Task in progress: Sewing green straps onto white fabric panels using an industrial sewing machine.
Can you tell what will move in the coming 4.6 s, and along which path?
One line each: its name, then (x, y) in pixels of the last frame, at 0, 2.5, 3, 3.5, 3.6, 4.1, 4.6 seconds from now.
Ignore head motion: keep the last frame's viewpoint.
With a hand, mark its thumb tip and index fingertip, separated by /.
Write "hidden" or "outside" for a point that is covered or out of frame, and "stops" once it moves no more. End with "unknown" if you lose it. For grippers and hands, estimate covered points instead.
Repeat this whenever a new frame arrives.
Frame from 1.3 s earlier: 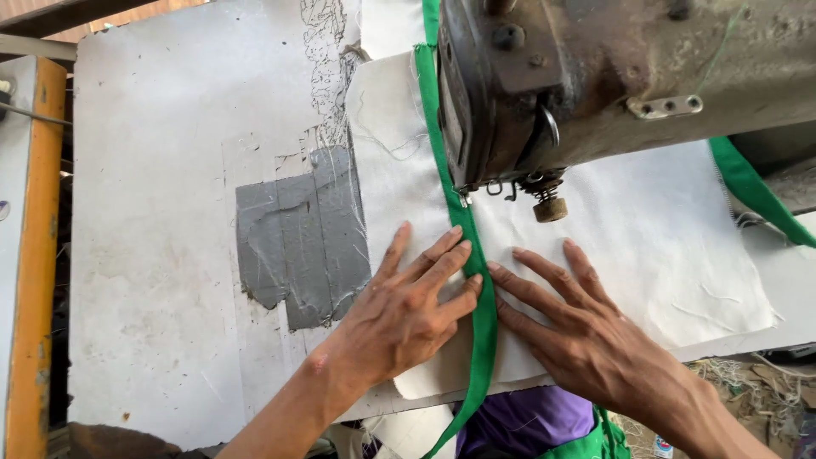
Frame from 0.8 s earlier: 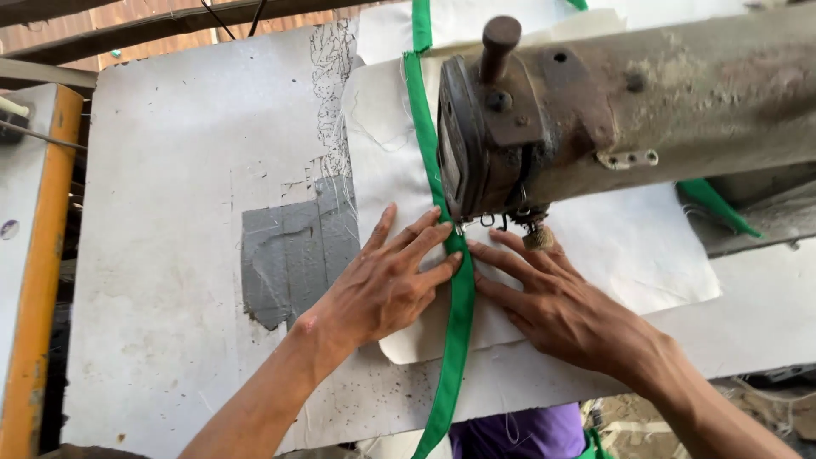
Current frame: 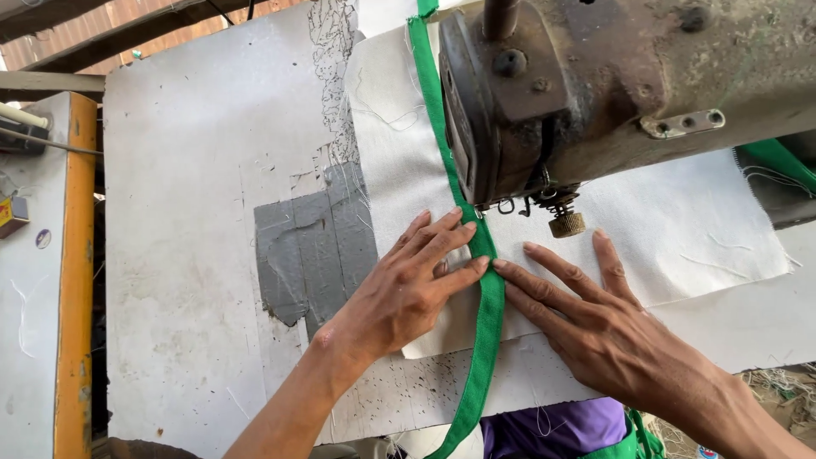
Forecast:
white fabric panel with sewn-on green strap: (535, 229) (459, 168) (288, 272) (297, 273) (307, 276) (264, 251) (358, 332)
white fabric panel with pocket: (389, 13) (389, 13) (389, 13) (389, 13) (389, 13) (389, 13) (213, 171)
left hand: (444, 276)/(487, 259) (426, 149)/(413, 141) (201, 321)/(194, 334) (221, 319)/(215, 331) (232, 320)/(225, 330) (201, 289)/(189, 303) (270, 386)/(274, 378)
right hand: (553, 321)/(499, 285) outside (452, 298)/(415, 288) (462, 313)/(474, 317) (467, 309)/(478, 315) (533, 310)/(544, 317) (556, 270)/(496, 233)

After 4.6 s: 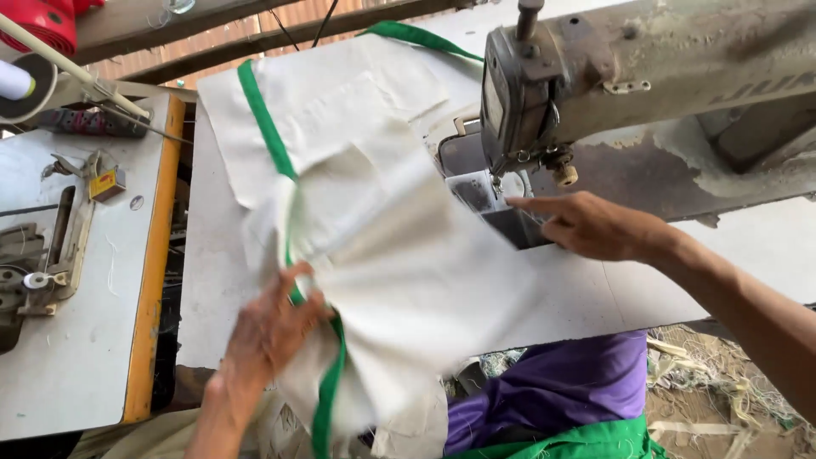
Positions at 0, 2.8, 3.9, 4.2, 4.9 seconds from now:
white fabric panel with sewn-on green strap: (389, 280) (412, 425) stops
white fabric panel with pocket: (331, 108) (347, 241) (358, 271) (352, 274) (347, 267)
green handle strap: (421, 36) (300, 130) (398, 184) (401, 194) (393, 207)
left hand: (321, 305)/(322, 305) (389, 148)/(374, 118) (364, 129)/(350, 112) (362, 121)/(343, 104) (362, 140)/(354, 127)
right hand: (549, 223)/(504, 198) (445, 220)/(422, 217) (491, 271)/(490, 259) (458, 284)/(469, 252) (475, 317)/(464, 300)

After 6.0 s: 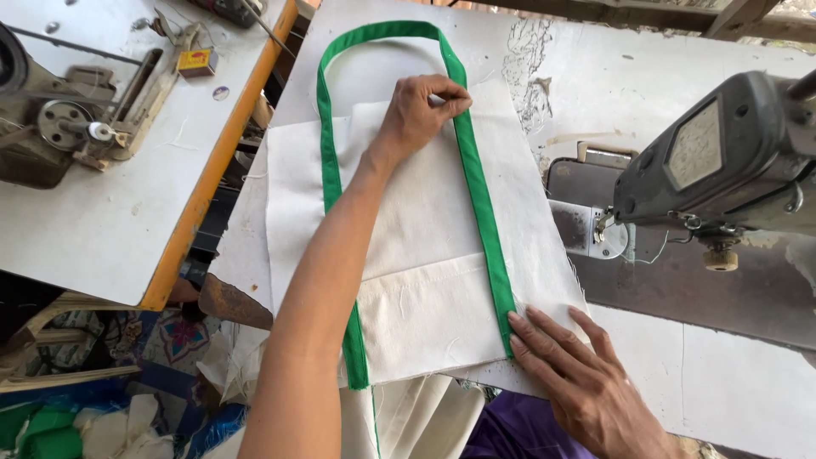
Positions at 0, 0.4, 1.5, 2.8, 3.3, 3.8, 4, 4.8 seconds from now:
white fabric panel with pocket: (421, 236) (419, 231) (420, 236) (427, 232) (429, 235) (427, 234) (447, 239) (483, 291)
green handle strap: (474, 179) (464, 174) (466, 179) (477, 197) (480, 202) (475, 192) (492, 206) (546, 254)
left hand: (474, 103)/(471, 98) (454, 108)/(450, 99) (484, 195)/(471, 159) (474, 185)/(466, 151) (477, 189)/(467, 151) (477, 190)/(470, 151) (488, 199)/(483, 162) (550, 269)/(552, 224)
right hand: (543, 367)/(508, 341) (545, 371)/(510, 338) (534, 370)/(508, 334) (539, 373)/(514, 337) (541, 372)/(513, 339) (546, 369)/(513, 339) (551, 387)/(525, 355) (659, 248)/(635, 240)

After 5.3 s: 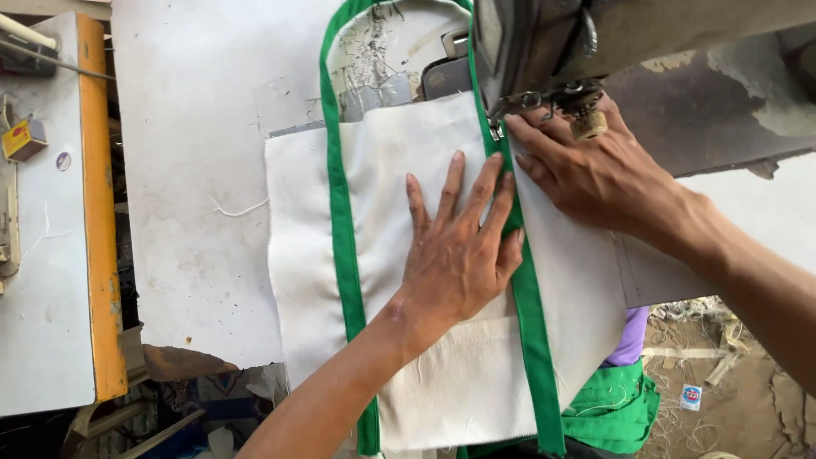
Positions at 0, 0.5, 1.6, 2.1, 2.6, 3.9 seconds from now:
white fabric panel with pocket: (440, 274) (467, 261) (448, 222) (411, 242) (416, 254) (416, 258)
green handle strap: (513, 217) (525, 212) (517, 188) (518, 197) (520, 199) (519, 203)
left hand: (519, 234)/(511, 180) (532, 210)/(516, 161) (527, 199)/(513, 151) (514, 195)/(500, 156) (524, 199)/(508, 155) (519, 203)/(503, 158)
right hand: (522, 160)/(508, 114) (531, 136)/(521, 123) (557, 140)/(607, 150) unknown

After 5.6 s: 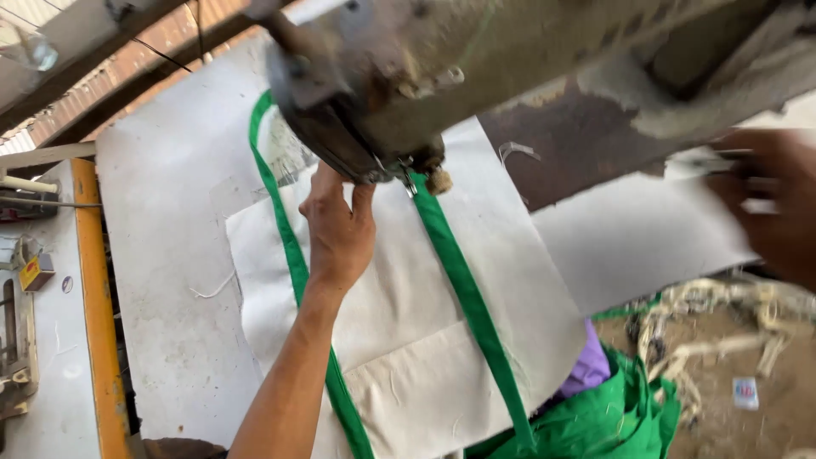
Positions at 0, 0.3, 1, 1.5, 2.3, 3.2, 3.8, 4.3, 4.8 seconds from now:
white fabric panel with pocket: (402, 293) (402, 293) (402, 293) (402, 293) (402, 293) (402, 293) (381, 302) (388, 286) (373, 230)
green handle strap: (440, 236) (440, 236) (440, 236) (440, 236) (440, 236) (440, 236) (444, 238) (446, 232) (433, 186)
metal scissors: hidden (448, 159) hidden hidden (760, 136) hidden hidden hidden hidden
left hand: (367, 174)/(369, 175) (370, 180)/(376, 182) (371, 176)/(380, 174) (370, 172)/(380, 173) (230, 154)/(239, 166) outside (426, 329)/(438, 295) (424, 311)/(446, 285) (397, 250)/(417, 219)

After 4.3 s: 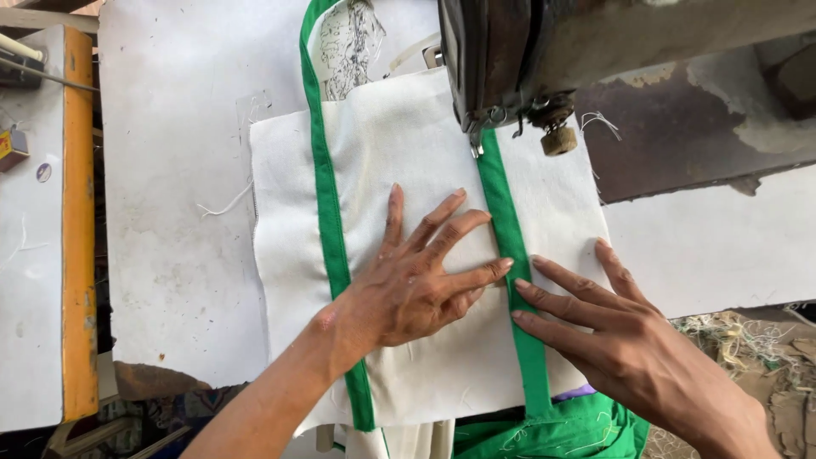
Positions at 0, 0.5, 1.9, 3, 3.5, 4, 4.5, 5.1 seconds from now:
white fabric panel with sewn-on green strap: (398, 442) (398, 442) (375, 435) (345, 417) stops
white fabric panel with pocket: (427, 255) (418, 191) (445, 191) (409, 191) (412, 186) (409, 176) (397, 136) (392, 129)
green handle strap: (501, 210) (495, 158) (507, 147) (494, 164) (492, 166) (490, 155) (489, 144) (488, 152)
left hand: (474, 289)/(508, 267) (460, 218)/(490, 189) outside/(313, 450) (454, 291)/(468, 266) (452, 290)/(486, 255) (450, 277)/(484, 239) (439, 237)/(475, 195) (444, 246)/(467, 224)
right hand: (561, 354)/(513, 319) (530, 265)/(495, 239) (451, 377)/(440, 358) (539, 281)/(521, 264) (520, 296)/(507, 283) (517, 277)/(501, 265) (505, 228)/(491, 218) (516, 237)/(481, 208)

